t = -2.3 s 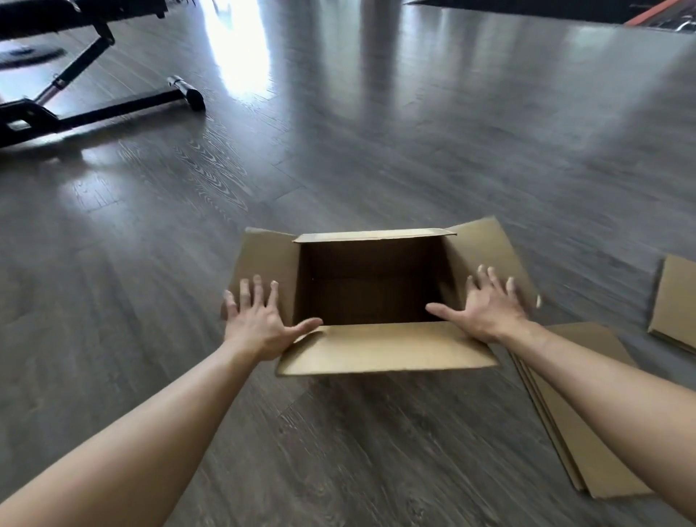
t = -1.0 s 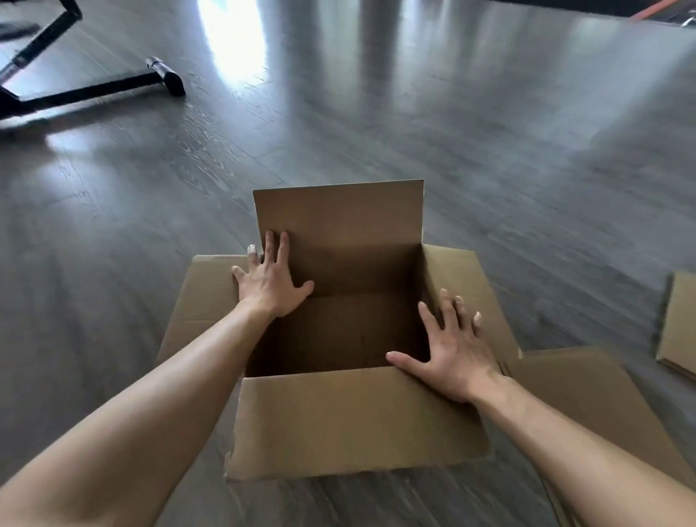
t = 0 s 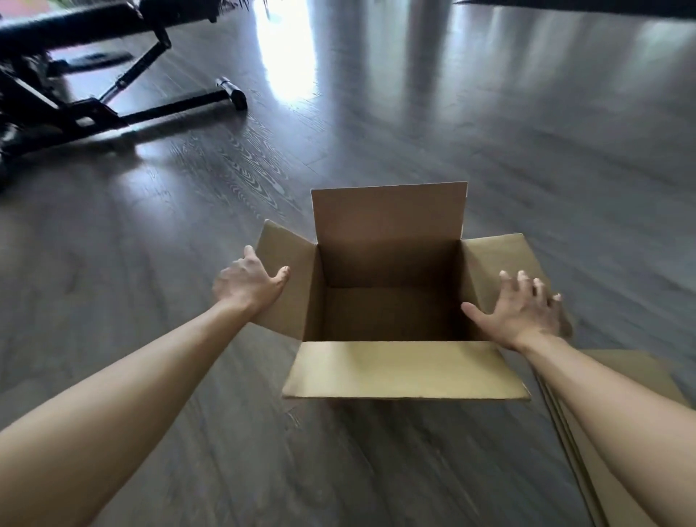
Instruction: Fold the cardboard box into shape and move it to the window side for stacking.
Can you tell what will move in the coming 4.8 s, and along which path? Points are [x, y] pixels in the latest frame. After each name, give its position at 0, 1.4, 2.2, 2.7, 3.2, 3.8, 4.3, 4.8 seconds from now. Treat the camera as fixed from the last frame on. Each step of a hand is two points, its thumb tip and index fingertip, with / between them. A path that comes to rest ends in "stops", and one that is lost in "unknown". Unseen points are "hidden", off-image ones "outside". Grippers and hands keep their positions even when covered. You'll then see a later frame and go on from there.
left hand: [288, 261]/[249, 248] [388, 336]/[364, 295] [390, 292]/[365, 295] [375, 291]/[362, 251] [371, 248]/[349, 205] [373, 235]/[347, 202] [375, 299]/[357, 261] [340, 274]/[317, 253]
right hand: [465, 303]/[507, 272] [426, 285]/[471, 229] [397, 365]/[396, 277] [406, 290]/[439, 245] [410, 300]/[434, 271] [412, 304]/[443, 259] [418, 295]/[440, 257] [430, 274]/[450, 255]

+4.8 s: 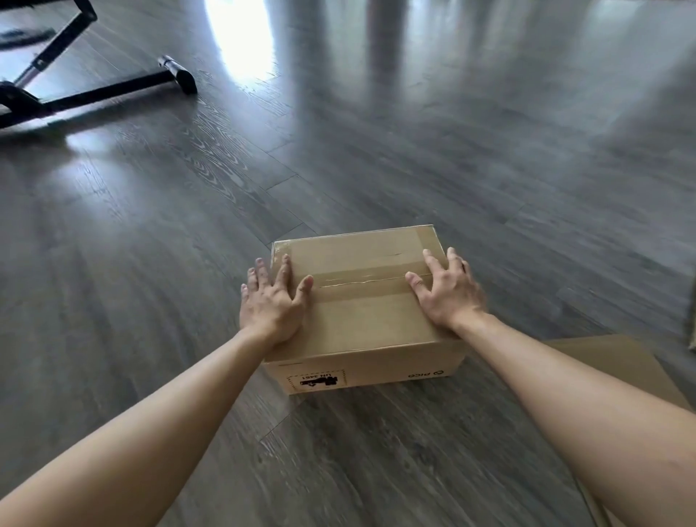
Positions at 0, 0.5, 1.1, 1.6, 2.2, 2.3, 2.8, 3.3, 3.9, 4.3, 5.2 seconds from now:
brown cardboard box: [361, 306] [364, 307] [368, 332] [373, 363] [409, 239] [479, 123] hidden hidden hidden hidden hidden
left hand: [308, 279]/[280, 255] [309, 276]/[293, 277] [307, 297]/[291, 294] [305, 324]/[293, 340] [312, 176]/[292, 184] outside/[286, 65] unknown
right hand: [410, 272]/[430, 249] [419, 266]/[433, 279] [429, 292]/[446, 303] [435, 324]/[454, 339] [549, 215]/[545, 245] outside/[676, 165] unknown

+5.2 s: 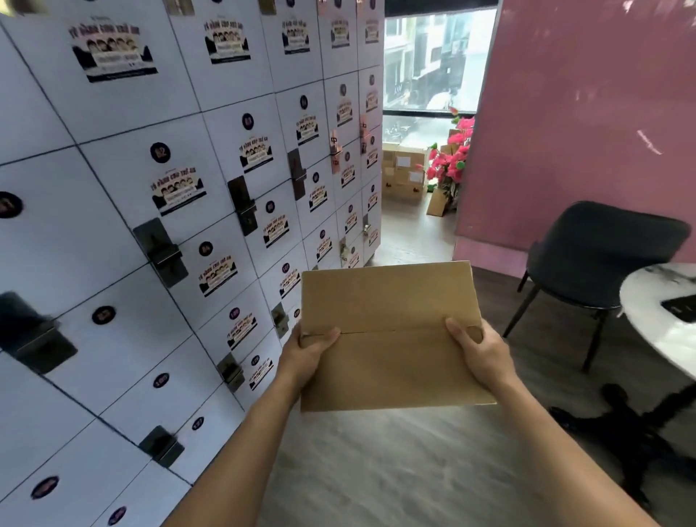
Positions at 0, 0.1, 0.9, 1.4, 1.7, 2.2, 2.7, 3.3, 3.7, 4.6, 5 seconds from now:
brown cardboard box: [391, 337] [385, 300] [399, 180] [399, 146] [408, 130] [423, 116] [421, 106] [412, 100] [401, 100] [394, 113] [394, 117]
left hand: [338, 322]/[318, 315] [340, 297]/[322, 295] [374, 183]/[367, 189] [379, 149]/[373, 157] [392, 135]/[385, 144] [408, 120]/[404, 126] [409, 111]/[402, 120] [399, 109]/[392, 116] [390, 109]/[385, 115] [384, 120]/[379, 125] [388, 126]/[380, 125]
right hand: [446, 312]/[453, 315] [435, 285]/[442, 291] [430, 182]/[439, 191] [422, 144]/[429, 154] [431, 134]/[437, 140] [441, 120]/[444, 127] [436, 112]/[439, 118] [423, 103]/[424, 110] [411, 105]/[413, 112] [404, 120]/[408, 126] [405, 128]/[409, 134]

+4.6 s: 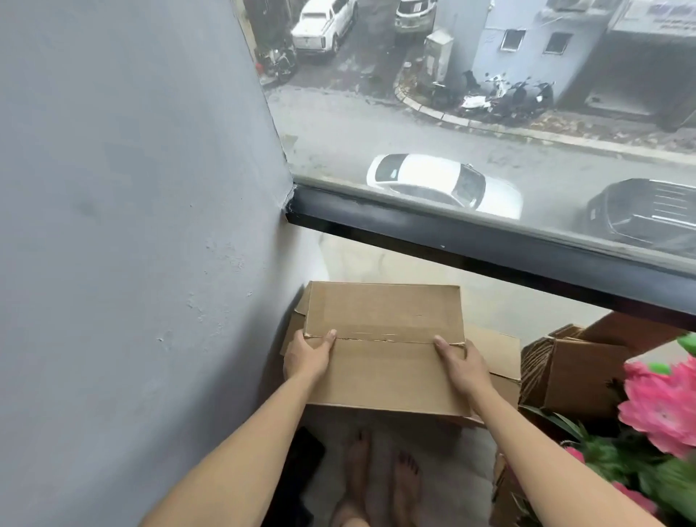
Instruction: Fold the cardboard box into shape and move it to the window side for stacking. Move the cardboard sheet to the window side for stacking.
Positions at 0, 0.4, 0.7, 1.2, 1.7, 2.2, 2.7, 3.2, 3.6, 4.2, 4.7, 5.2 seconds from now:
brown cardboard box: [385, 348] [381, 327] [378, 325] [335, 304] [329, 302] [404, 321] hidden hidden hidden hidden hidden hidden
left hand: [335, 327]/[311, 332] [353, 321]/[316, 300] [392, 352]/[374, 307] [344, 334]/[334, 288] [389, 351]/[391, 310] outside/[587, 512] outside unknown
right hand: [436, 334]/[449, 339] [433, 332]/[447, 338] [434, 334]/[443, 346] [392, 329]/[396, 328] [439, 362]/[460, 355] outside outside outside unknown

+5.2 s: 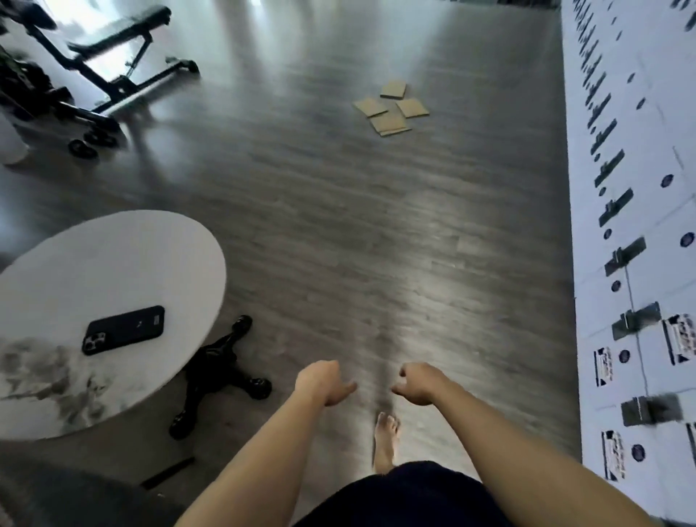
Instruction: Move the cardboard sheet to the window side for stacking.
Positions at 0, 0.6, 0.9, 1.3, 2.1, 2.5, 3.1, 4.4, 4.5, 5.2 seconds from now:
left hand: [356, 377]/[334, 369] [343, 224]/[329, 229] [339, 156]/[330, 163] [366, 114]/[355, 120] [379, 56]/[372, 66] [392, 45]/[385, 53] [394, 29]/[387, 37] [391, 80]/[384, 83] [388, 93]/[381, 96] [380, 123]/[371, 127]
right hand: [394, 382]/[406, 378] [371, 217]/[382, 221] [370, 160]/[378, 166] [382, 118]/[389, 125] [390, 60]/[397, 67] [400, 47]/[404, 53] [405, 33]/[410, 39] [407, 78]/[410, 81] [405, 91]/[408, 94] [399, 121]/[406, 122]

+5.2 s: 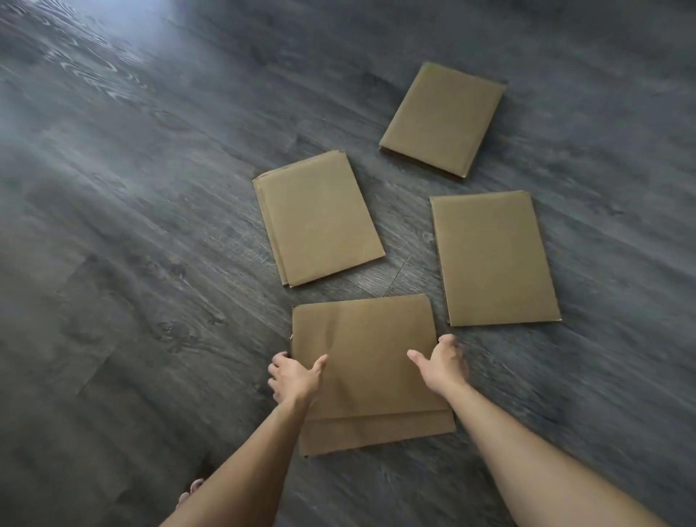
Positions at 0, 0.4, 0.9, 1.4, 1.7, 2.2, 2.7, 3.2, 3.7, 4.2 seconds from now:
large flat cardboard sheet: [370, 372] [381, 364] hidden hidden hidden hidden hidden hidden hidden hidden
left hand: [323, 355]/[283, 358] [318, 346]/[283, 332] unknown
right hand: [412, 351]/[444, 343] [449, 344]/[476, 335] unknown

